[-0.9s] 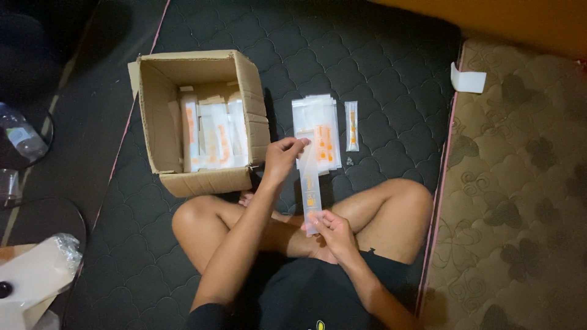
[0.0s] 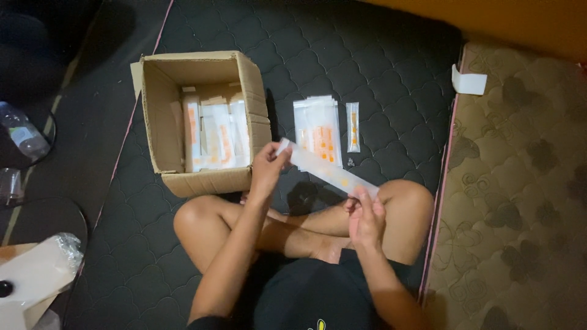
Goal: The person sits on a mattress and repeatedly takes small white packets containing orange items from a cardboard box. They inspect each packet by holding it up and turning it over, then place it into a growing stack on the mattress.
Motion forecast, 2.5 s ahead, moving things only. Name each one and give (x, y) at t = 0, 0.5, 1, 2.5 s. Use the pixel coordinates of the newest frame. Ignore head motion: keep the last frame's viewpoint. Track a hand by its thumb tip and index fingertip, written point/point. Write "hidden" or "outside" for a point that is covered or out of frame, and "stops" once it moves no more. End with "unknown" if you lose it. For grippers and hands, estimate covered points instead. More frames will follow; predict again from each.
long translucent white packet with orange print: (327, 171) (322, 185) (314, 175) (309, 171)
left hand: (290, 150)/(290, 151) (293, 188)/(289, 194) (271, 179)/(268, 183) (267, 173)/(266, 174)
right hand: (361, 191)/(363, 193) (302, 185)/(305, 188) (345, 174)/(349, 175) (359, 171)/(348, 173)

